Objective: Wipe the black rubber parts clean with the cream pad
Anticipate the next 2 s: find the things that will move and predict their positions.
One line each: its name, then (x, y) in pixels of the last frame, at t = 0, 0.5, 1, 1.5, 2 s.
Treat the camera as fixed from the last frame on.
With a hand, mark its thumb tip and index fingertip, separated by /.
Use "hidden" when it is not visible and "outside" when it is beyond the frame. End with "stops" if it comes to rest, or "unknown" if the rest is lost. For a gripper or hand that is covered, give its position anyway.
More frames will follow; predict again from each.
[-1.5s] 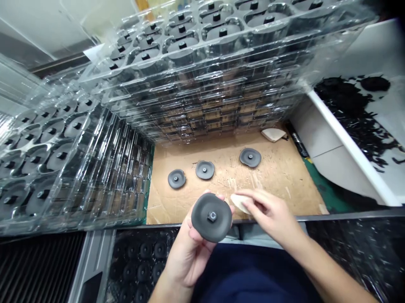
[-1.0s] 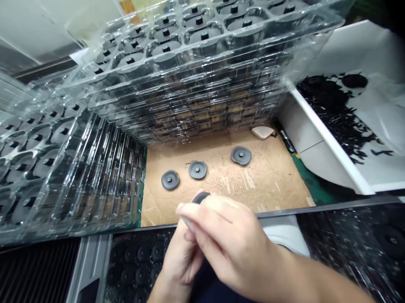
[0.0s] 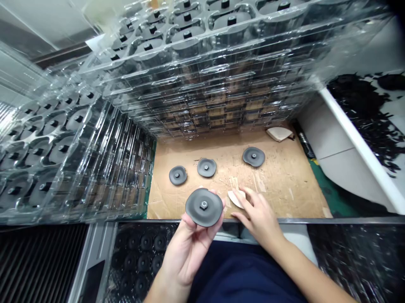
black rubber disc: (204, 206) (202, 219) (199, 212) (202, 205) (207, 211)
cream triangular pad: (236, 199) (223, 244) (219, 231) (245, 212) hidden
left hand: (184, 211)/(200, 190) (198, 228)/(195, 196) (193, 220)/(193, 194) (196, 211)/(198, 188) (217, 228)/(211, 205)
right hand: (236, 206)/(232, 192) (234, 245)/(214, 230) (227, 236)/(212, 222) (237, 212)/(230, 201) (215, 234)/(196, 225)

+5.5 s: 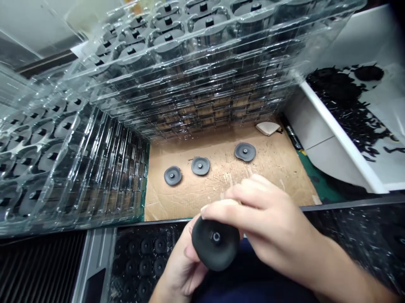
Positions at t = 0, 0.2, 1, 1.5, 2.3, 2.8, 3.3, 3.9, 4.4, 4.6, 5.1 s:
black rubber disc: hidden (216, 236) (217, 262) (210, 227) (206, 223) (211, 236) (225, 261) (218, 219) (209, 217) (205, 214) (205, 219)
cream triangular pad: hidden (204, 205) (202, 231) (226, 249) (208, 250) (220, 214) (227, 191) (262, 201) (201, 233) (247, 186) (234, 185)
right hand: (215, 226)/(195, 235) (227, 210)/(207, 211) (236, 232)/(209, 227) (240, 253)/(218, 242) (209, 242)/(188, 236) (236, 235)/(210, 228) (234, 193)/(219, 193) (255, 200)/(243, 184) (218, 238)/(196, 236) (249, 188)/(239, 183) (240, 207)/(227, 203)

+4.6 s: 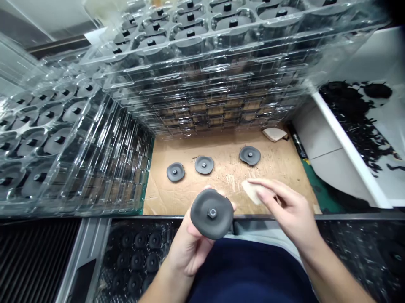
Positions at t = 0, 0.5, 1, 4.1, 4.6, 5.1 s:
black rubber disc: (212, 214) (214, 218) (239, 227) hidden hidden hidden
cream triangular pad: (252, 191) (237, 188) stops
left hand: (204, 222)/(209, 189) (190, 224)/(214, 194) (249, 249)/(215, 199) unknown
right hand: (255, 193)/(245, 187) (242, 211)/(230, 206) (265, 223)/(261, 216) (395, 60)/outside unknown

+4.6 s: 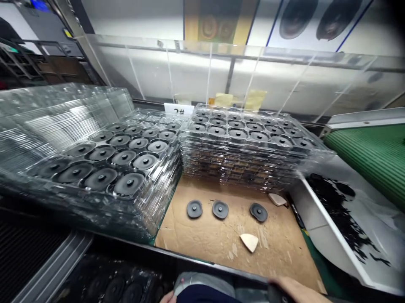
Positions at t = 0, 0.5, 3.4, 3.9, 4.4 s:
black rubber disc: hidden hidden outside (324, 227) (272, 288)

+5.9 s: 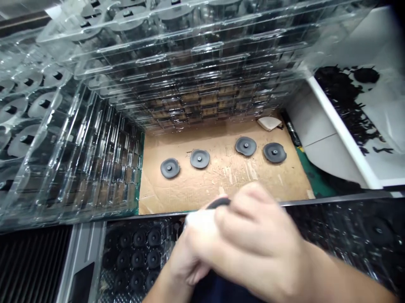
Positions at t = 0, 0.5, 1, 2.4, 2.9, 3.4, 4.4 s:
cream triangular pad: (201, 221) (244, 171) (238, 183) (188, 267) (242, 242) (243, 196) (194, 211)
black rubber disc: (218, 205) (226, 216) (217, 199) (210, 225) (229, 233) (250, 242) hidden
left hand: (222, 222)/(227, 197) (228, 221)/(227, 189) (199, 200)/(203, 179) (209, 264)/(208, 207) unknown
right hand: (228, 231)/(204, 230) (240, 173)/(229, 167) (234, 187)/(237, 171) (220, 274)/(194, 261) (252, 252)/(225, 258) (250, 191)/(239, 186) (230, 218)/(205, 216)

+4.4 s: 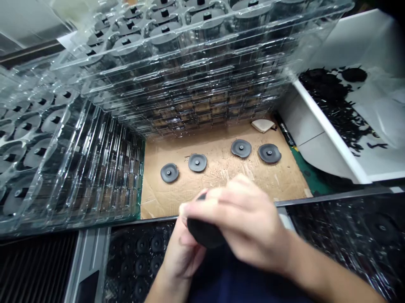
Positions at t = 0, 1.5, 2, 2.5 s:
cream triangular pad: (184, 210) (239, 190) (184, 222) (203, 212)
right hand: (214, 214)/(193, 214) (235, 194)/(225, 183) (207, 227)/(187, 225) (212, 217)/(194, 227)

